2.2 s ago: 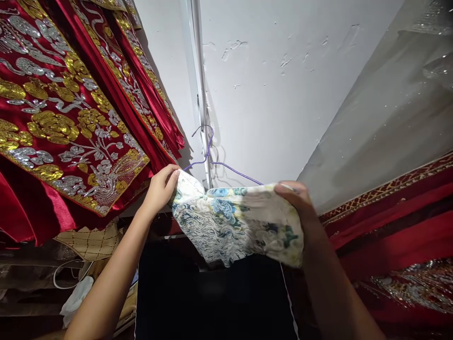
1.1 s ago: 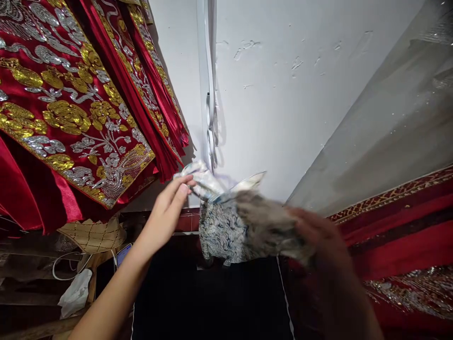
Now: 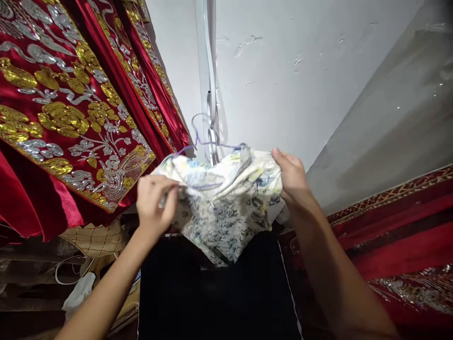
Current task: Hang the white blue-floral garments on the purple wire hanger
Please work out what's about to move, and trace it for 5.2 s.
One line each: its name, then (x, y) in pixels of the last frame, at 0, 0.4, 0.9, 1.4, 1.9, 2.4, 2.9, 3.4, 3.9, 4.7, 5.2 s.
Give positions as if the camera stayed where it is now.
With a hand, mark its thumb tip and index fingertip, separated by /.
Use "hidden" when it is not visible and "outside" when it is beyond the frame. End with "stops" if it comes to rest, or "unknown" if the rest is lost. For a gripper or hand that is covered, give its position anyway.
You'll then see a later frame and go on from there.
white blue-floral garment: (221, 203) (227, 208) (224, 212) (217, 202) (225, 205) (222, 212) (220, 212) (235, 209) (236, 208) (230, 209) (232, 227)
purple wire hanger: (202, 144) (211, 159) (215, 164) stops
left hand: (178, 190)/(180, 184) (216, 216)/(218, 210) (212, 221)/(215, 214) (228, 223)/(218, 213) (224, 173)/(207, 164) (223, 191)/(209, 193) (221, 191)/(207, 193) (222, 203)/(209, 196) (186, 183)/(189, 178) (183, 198)/(188, 190) unknown
right hand: (273, 149)/(268, 158) (286, 179)/(278, 183) (281, 198)/(281, 200) (220, 228)/(214, 224) (216, 219)/(220, 225) (229, 188)/(225, 188) (222, 183)/(221, 187) (290, 176)/(286, 184) (327, 197)/(319, 206) (265, 191)/(259, 199) (262, 196)/(258, 202)

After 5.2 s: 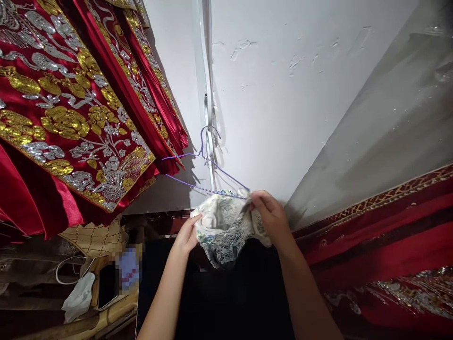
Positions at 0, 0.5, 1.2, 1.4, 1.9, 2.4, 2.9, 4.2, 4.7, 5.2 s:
white blue-floral garment: (228, 227) (236, 232) (220, 226) (209, 226) (206, 226) (210, 228) (206, 232) (201, 231) (200, 228) (199, 228)
right hand: (258, 197)/(254, 203) (244, 210)/(237, 230) (242, 195)/(245, 197) (232, 182)/(230, 179) (231, 199)/(244, 203) (235, 205)/(241, 211) (230, 207)/(234, 213) (220, 216)/(218, 215) (221, 208)/(222, 210) (225, 209)/(234, 212)

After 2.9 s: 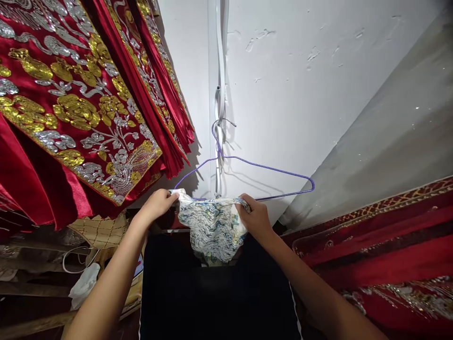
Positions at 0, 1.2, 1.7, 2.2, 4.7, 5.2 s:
white blue-floral garment: (212, 229) (207, 227) (206, 224) (206, 224) (220, 218) (227, 213)
purple wire hanger: (223, 165) (223, 165) (223, 165) (218, 167) (217, 158) (219, 158)
left hand: (180, 194)/(171, 205) (174, 185)/(164, 194) (160, 186)/(160, 192) (170, 183)/(173, 186) (189, 154)/(192, 154) (198, 160)/(201, 161)
right hand: (238, 204)/(242, 211) (228, 213)/(226, 211) (228, 205)/(229, 207) (233, 206)/(242, 210) (246, 210)/(242, 204) unknown

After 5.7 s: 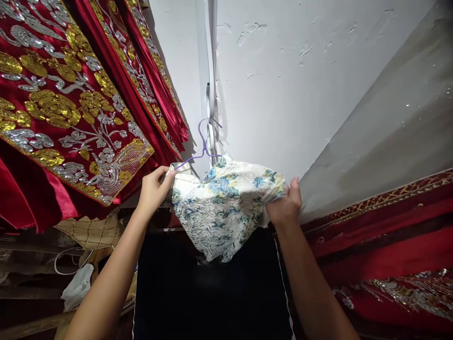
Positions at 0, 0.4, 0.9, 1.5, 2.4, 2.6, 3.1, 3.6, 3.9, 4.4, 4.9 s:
white blue-floral garment: (219, 206) (220, 194) (232, 278) (209, 267) (218, 208) (220, 209) (221, 205) (215, 198) (210, 201) (214, 199) (216, 201)
purple wire hanger: (205, 157) (177, 149) (206, 245) (198, 246) (215, 159) (217, 159) (219, 159) (214, 158) stops
left hand: (175, 173)/(175, 174) (167, 166)/(167, 165) (227, 225)/(238, 229) (228, 234)/(214, 249) (204, 218)/(202, 208) (216, 214)/(215, 210) (212, 202)/(212, 195) (207, 213)/(202, 210) (204, 215)/(201, 213) (216, 225)/(216, 223) (212, 218)/(213, 218)
right hand: (290, 172)/(266, 169) (277, 146)/(263, 148) (220, 200)/(212, 185) (233, 195)/(237, 202) (274, 180)/(273, 190) (279, 181)/(276, 188) (271, 181)/(268, 190) (235, 212)/(227, 221) (212, 219)/(208, 229) (213, 223)/(213, 236) (218, 162)/(216, 169)

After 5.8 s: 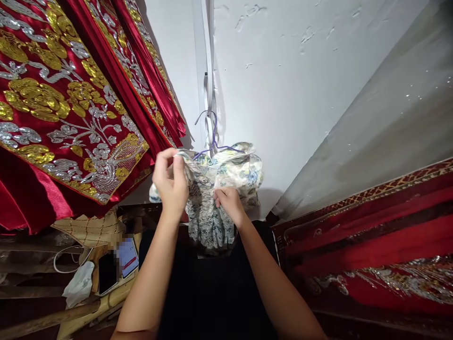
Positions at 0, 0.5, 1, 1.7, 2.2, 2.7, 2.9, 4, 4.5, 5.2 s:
white blue-floral garment: (212, 194) (215, 198) (219, 209) (221, 222) (208, 224) (212, 216) (215, 215) (223, 203) (231, 219) (170, 249)
purple wire hanger: (214, 150) (214, 150) (214, 150) (214, 150) (214, 150) (225, 157) (223, 156) (215, 152) (204, 172) (158, 199)
left hand: (180, 156)/(180, 154) (169, 207)/(168, 207) (211, 208)/(213, 207) (206, 230)/(208, 230) (169, 222)/(169, 230) (180, 181)/(186, 170) (178, 179)/(186, 169) (167, 171)/(169, 172) (184, 174)/(197, 172) (162, 213)/(160, 227)
right hand: (216, 191)/(215, 200) (219, 211)/(218, 223) (229, 203)/(219, 210) (237, 182)/(234, 174) (230, 186)/(243, 193) (234, 195)/(243, 201) (249, 196)/(241, 188) unknown

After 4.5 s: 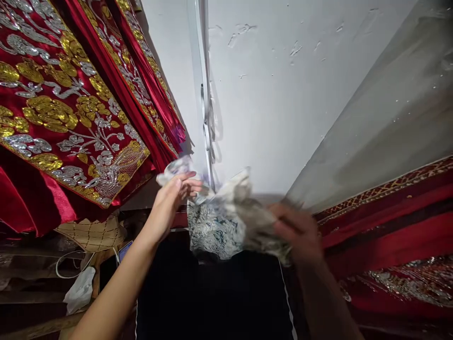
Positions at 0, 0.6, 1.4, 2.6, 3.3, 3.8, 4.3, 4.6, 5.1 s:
white blue-floral garment: (226, 222) (168, 252) (211, 196) (205, 200) (205, 199) (209, 198) (208, 203) (208, 206) (207, 198)
purple wire hanger: (198, 178) (156, 204) (198, 133) (203, 157) stops
left hand: (181, 180)/(194, 178) (160, 218)/(159, 231) (184, 205)/(187, 188) (211, 229)/(206, 237) (208, 230)/(207, 227) (211, 231)/(211, 234) (209, 217)/(209, 212) (204, 178)/(207, 178) (141, 192)/(145, 194)
right hand: (270, 221)/(266, 223) (214, 207)/(210, 207) (262, 151)/(259, 158) (210, 229)/(210, 234) (210, 228)/(212, 237) (211, 216)/(211, 225) (215, 174)/(212, 182) (209, 182)/(206, 191) (206, 211)/(207, 221)

